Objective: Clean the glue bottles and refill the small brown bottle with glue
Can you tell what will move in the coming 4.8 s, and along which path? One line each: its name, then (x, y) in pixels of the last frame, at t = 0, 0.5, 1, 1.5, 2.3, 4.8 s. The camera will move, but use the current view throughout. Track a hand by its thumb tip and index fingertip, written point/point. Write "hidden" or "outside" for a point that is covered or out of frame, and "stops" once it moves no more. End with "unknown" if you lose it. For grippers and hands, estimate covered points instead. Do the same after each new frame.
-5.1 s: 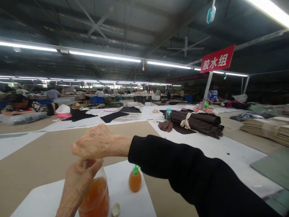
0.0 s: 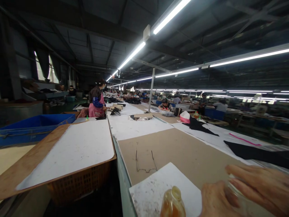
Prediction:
wide cream bottle cap: hidden (234, 180) (239, 181) (245, 182) outside hidden

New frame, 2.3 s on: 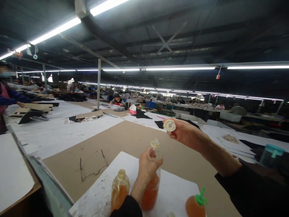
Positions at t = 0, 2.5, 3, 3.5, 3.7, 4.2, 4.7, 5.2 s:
tall clear bottle of amber glue: (151, 180) outside outside outside outside outside outside outside
wide cream bottle cap: (170, 125) hidden hidden hidden hidden hidden hidden outside
left hand: (159, 160)/(156, 157) outside/(138, 196) outside outside outside outside outside outside

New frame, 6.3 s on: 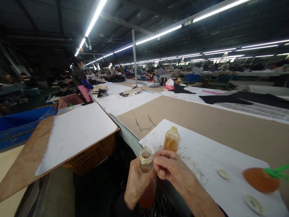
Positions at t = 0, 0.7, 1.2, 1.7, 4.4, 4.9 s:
tall clear bottle of amber glue: (147, 182) (149, 183) (147, 182) hidden (146, 174) (144, 186)
right hand: (154, 159)/(156, 164) (154, 160)/(156, 163) (157, 162)/(158, 166) (150, 160)/(153, 165) (157, 167)/(156, 171) (151, 162)/(152, 166)

